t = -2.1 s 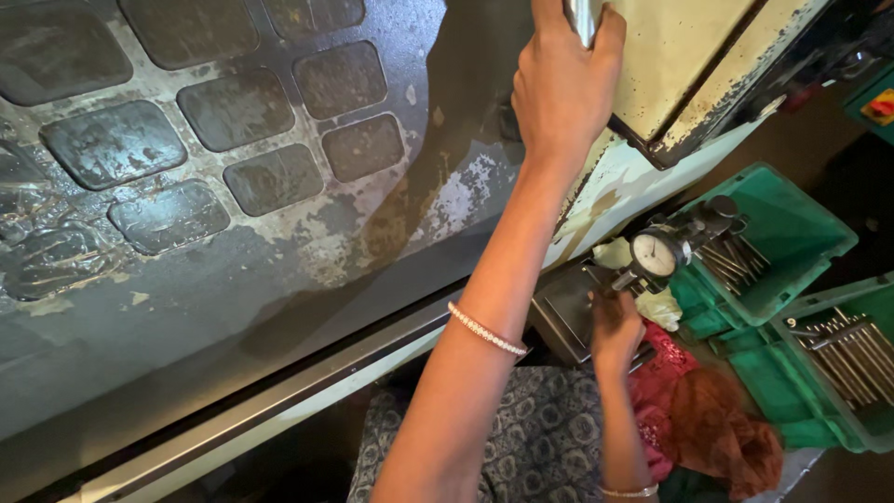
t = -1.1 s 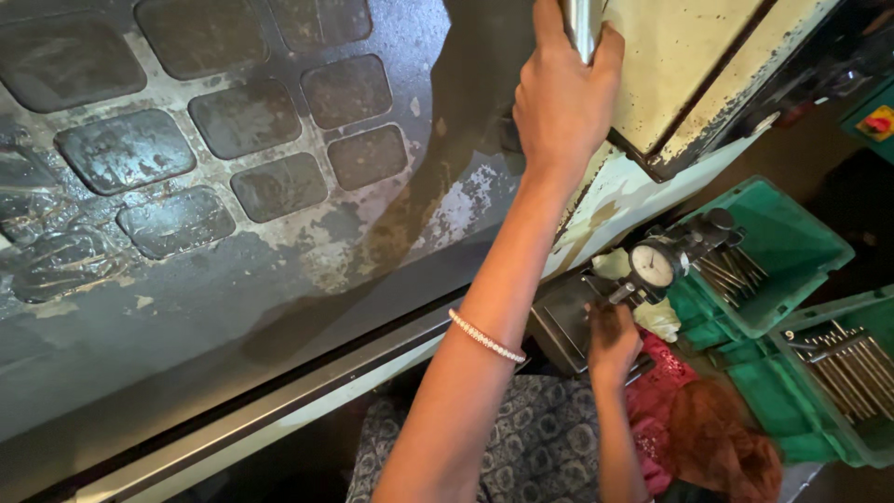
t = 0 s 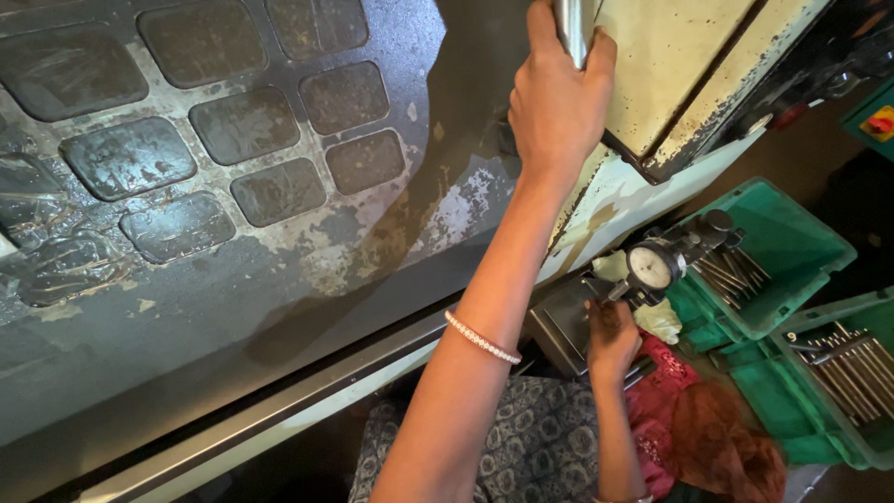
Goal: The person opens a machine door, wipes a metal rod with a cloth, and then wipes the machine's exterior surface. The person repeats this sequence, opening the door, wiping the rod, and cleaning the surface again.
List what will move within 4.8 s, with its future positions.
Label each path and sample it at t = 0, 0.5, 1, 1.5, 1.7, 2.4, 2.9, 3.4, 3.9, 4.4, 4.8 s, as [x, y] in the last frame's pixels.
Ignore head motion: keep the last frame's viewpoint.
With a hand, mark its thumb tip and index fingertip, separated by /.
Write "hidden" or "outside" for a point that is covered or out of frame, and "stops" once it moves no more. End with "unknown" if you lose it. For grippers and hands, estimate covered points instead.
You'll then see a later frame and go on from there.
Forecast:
machined steel rod: [616, 293] [616, 297] [616, 298] [616, 296] [617, 295] [617, 295] [619, 302] [617, 295] [617, 295] [624, 318] [648, 310]
right hand: [592, 305]/[598, 307] [591, 308]/[596, 304] [592, 308]/[596, 308] [594, 307]/[597, 304] [592, 307]/[597, 304] [593, 306]/[599, 303] [594, 314]/[599, 309] [594, 308]/[598, 306] [594, 306]/[598, 303] [614, 324]/[612, 315] [635, 305]/[653, 301]

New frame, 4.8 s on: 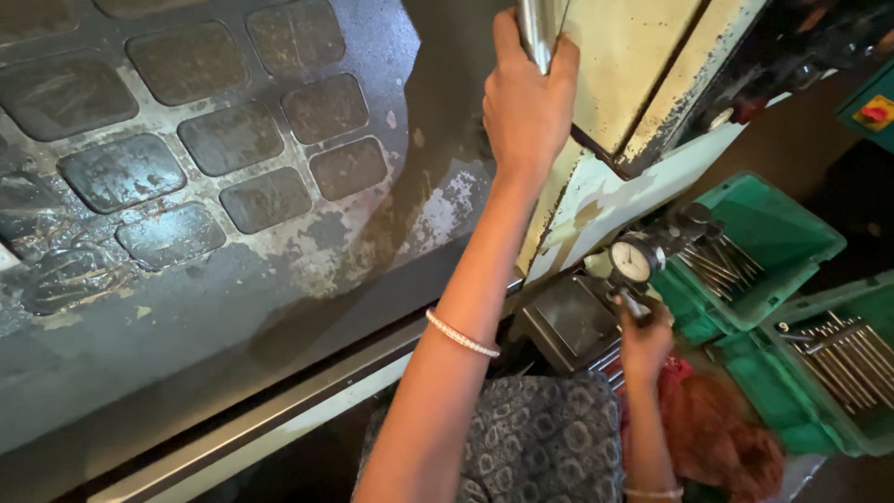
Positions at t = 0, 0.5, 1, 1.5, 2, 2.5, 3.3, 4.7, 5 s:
machined steel rod: [633, 306] [619, 345] [478, 449] [526, 419] [472, 427] [478, 458] [503, 500] [528, 412] [499, 410]
flat metal snap gauge: [638, 299] [603, 329] [460, 440] [470, 418] [454, 446] [440, 487] [493, 492] [469, 457] [465, 457]
left hand: [564, 39]/[519, 9] [529, 285]/[485, 248] [434, 427]/[450, 416] [453, 443]/[471, 438] [437, 444]/[455, 466] [423, 474]/[438, 500] [473, 492]/[492, 483] [411, 446]/[435, 462] [435, 446]/[466, 458]
right hand: [620, 301]/[637, 297] [608, 350]/[618, 338] [491, 457]/[494, 427] [497, 432]/[497, 423] [493, 438]/[481, 425] [501, 477]/[495, 448] [504, 472]/[478, 456] [495, 432]/[496, 416] [529, 405]/[515, 389]

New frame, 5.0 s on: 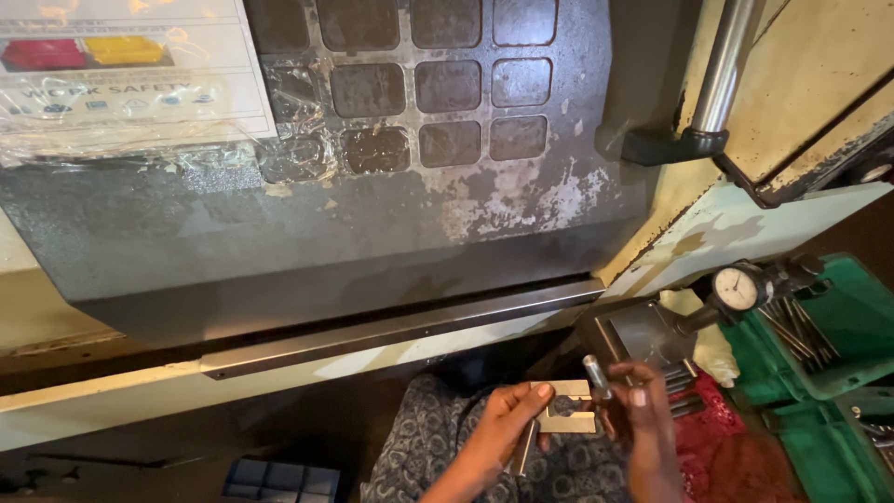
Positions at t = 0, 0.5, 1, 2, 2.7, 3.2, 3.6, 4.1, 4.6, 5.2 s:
machined steel rod: [598, 381] [577, 401] [573, 411] hidden [563, 443] [501, 482] [554, 444] [714, 355] [713, 333] [794, 330]
flat metal snap gauge: [567, 407] [562, 411] [561, 417] [563, 440] [544, 425] [493, 430] [538, 426] [699, 344] [704, 340] [702, 336]
short dark metal pin: [525, 447] [516, 442] [512, 450] [506, 460] [514, 462] hidden hidden hidden hidden hidden
left hand: [544, 389]/[566, 409] [541, 387]/[556, 411] [542, 393]/[559, 415] [542, 406]/[557, 430] [522, 401]/[536, 420] [493, 392]/[514, 415] [514, 411]/[551, 415] [559, 418]/[575, 419] [516, 411]/[527, 417] [514, 417]/[525, 423]
right hand: [634, 381]/[613, 370] [606, 410]/[600, 399] [599, 429]/[598, 410] [558, 478]/[549, 434] [538, 432]/[561, 402] [502, 470]/[517, 424] [554, 449]/[572, 418] [701, 372]/[712, 371] [710, 350]/[724, 335] [770, 306]/[792, 314]

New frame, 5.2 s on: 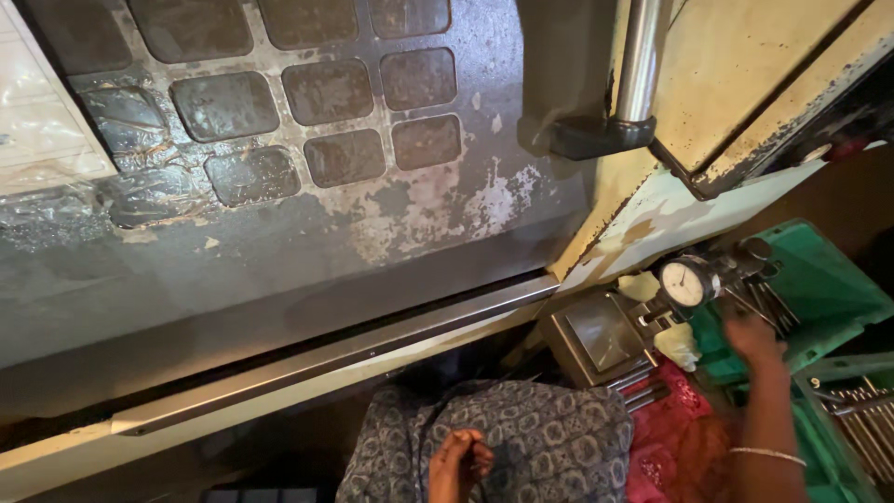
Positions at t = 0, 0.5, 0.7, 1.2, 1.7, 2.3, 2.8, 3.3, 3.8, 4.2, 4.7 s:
smooth steel rod: hidden hidden [653, 408] [668, 419] [566, 415] [553, 423] [562, 317] [401, 50] [377, 62] [381, 66] [386, 69]
left hand: [466, 425]/[479, 429] [476, 430]/[487, 434] [475, 428]/[487, 435] [468, 438]/[480, 441] [524, 492]/[528, 420] outside/[524, 427] [329, 42]/outside [335, 5]/outside [329, 11]/outside [337, 21]/outside [333, 15]/outside
right hand: [715, 282]/[738, 285] [633, 390]/[642, 398] [628, 388]/[642, 402] [661, 394]/[681, 389] [593, 391]/[569, 379] [578, 413]/[554, 388] [533, 299]/[527, 267] [374, 34]/outside [355, 45]/[350, 4] [356, 52]/[353, 13] [363, 54]/[356, 17]

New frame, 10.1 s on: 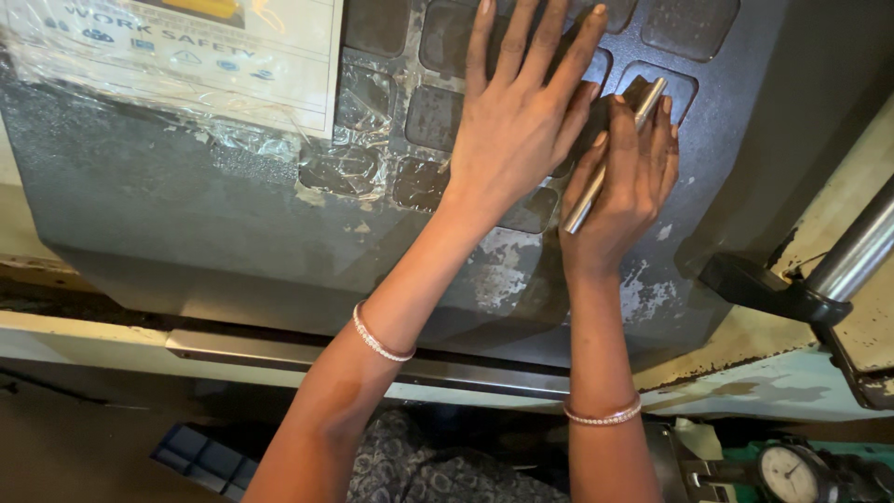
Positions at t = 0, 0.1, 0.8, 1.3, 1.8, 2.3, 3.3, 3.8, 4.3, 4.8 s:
smooth steel rod: [615, 155] [615, 155] [635, 172] outside outside outside outside stops
left hand: [589, 85]/[597, 6] [589, 84]/[597, 4] [605, 83]/[612, 1] [605, 89]/[621, 10] [633, 178]/[677, 93] [624, 181]/[661, 114] [634, 188]/[662, 118] [634, 188]/[663, 120] [649, 212]/[682, 140] [637, 193]/[612, 105]
right hand: [604, 136]/[618, 100] [603, 138]/[614, 101] [618, 147]/[652, 105] outside outside/[859, 210] outside/[857, 238] outside/[871, 247] outside/[872, 245] outside/[873, 245] outside/[867, 245]

